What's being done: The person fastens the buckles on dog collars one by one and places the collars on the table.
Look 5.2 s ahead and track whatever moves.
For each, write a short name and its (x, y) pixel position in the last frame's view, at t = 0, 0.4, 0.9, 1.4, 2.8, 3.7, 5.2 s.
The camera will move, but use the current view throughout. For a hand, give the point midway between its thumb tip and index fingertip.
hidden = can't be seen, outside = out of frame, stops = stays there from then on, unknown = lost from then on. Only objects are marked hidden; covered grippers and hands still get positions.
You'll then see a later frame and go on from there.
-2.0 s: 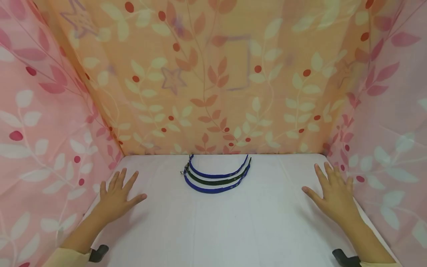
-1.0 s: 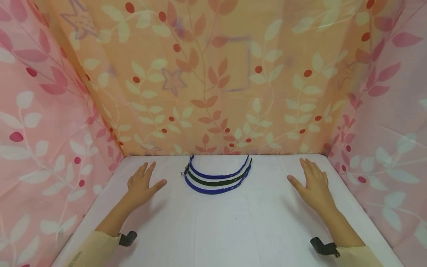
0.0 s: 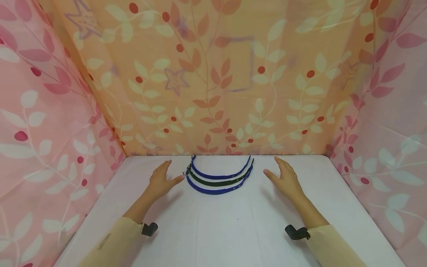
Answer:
blue dog collar: (217, 192) (217, 192) (217, 192) (217, 192) (218, 195) (223, 207) (235, 225)
left hand: (175, 169) (180, 170) (183, 170) (186, 172) (184, 174) (191, 175) (221, 201)
right hand: (271, 164) (262, 165) (254, 167) (252, 169) (253, 173) (253, 175) (238, 206)

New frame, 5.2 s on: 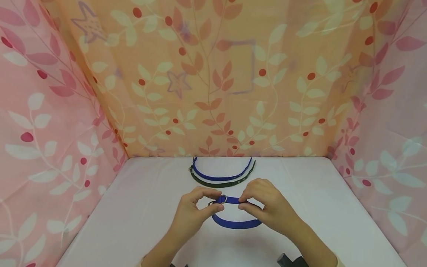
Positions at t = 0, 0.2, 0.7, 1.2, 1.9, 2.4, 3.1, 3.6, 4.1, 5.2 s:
blue dog collar: (236, 225) (237, 226) (236, 229) (238, 225) (235, 221) (235, 218) (235, 223) (235, 229) (227, 229) (224, 233)
left hand: (222, 202) (222, 202) (228, 209) (227, 205) (220, 200) (211, 192) (222, 200) (230, 209) (228, 206) (226, 206)
right hand: (239, 207) (238, 207) (235, 210) (233, 210) (234, 206) (239, 201) (232, 208) (236, 202) (238, 197) (233, 208)

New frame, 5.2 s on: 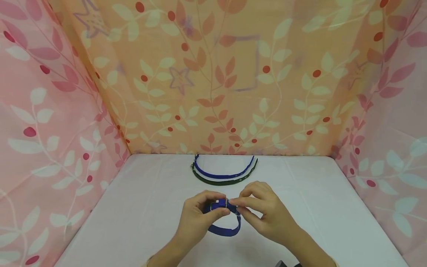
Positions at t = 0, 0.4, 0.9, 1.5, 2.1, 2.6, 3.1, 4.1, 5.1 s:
blue dog collar: (224, 231) (227, 229) (231, 225) (232, 222) (233, 220) (232, 221) (232, 227) (230, 235) (228, 228)
left hand: (226, 204) (226, 204) (224, 201) (211, 192) (225, 202) (228, 203) (227, 203) (224, 202) (227, 206)
right hand: (234, 206) (233, 205) (235, 202) (237, 201) (241, 196) (239, 200) (237, 204) stops

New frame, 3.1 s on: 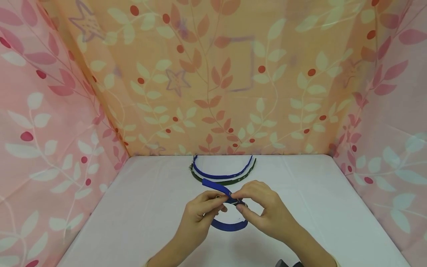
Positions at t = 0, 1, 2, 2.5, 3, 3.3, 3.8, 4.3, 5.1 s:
blue dog collar: (229, 227) (227, 235) (225, 227) (223, 230) (222, 233) (223, 231) (225, 221) (223, 213) (224, 200)
left hand: (224, 203) (221, 202) (224, 206) (224, 208) (225, 210) (226, 211) (225, 208) (213, 201) (209, 196)
right hand: (234, 204) (232, 207) (234, 205) (237, 208) (237, 212) (236, 213) (232, 207) (234, 203) (239, 202)

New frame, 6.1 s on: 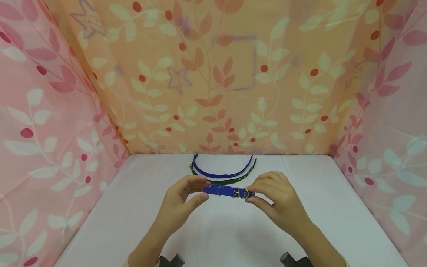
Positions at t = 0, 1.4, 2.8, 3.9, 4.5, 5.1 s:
blue dog collar: (227, 191) (232, 180) (189, 180) (178, 185) (178, 189) (179, 189)
left hand: (208, 190) (215, 194) (173, 194) (164, 199) (164, 203) (163, 203)
right hand: (245, 198) (245, 196) (202, 191) (187, 197) (187, 202) (189, 202)

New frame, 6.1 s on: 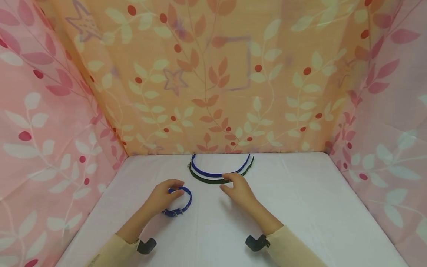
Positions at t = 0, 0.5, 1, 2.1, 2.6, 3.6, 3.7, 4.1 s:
dark green dog collar: (218, 182) (218, 182) (218, 182) (218, 182) (219, 184) (222, 196) (221, 199) (224, 211)
left hand: (182, 189) (190, 179) (187, 168) (188, 169) (186, 168) (186, 167) (186, 169) (191, 183)
right hand: (220, 182) (238, 173) (250, 165) (252, 164) (253, 165) (257, 165) (258, 166) (260, 173)

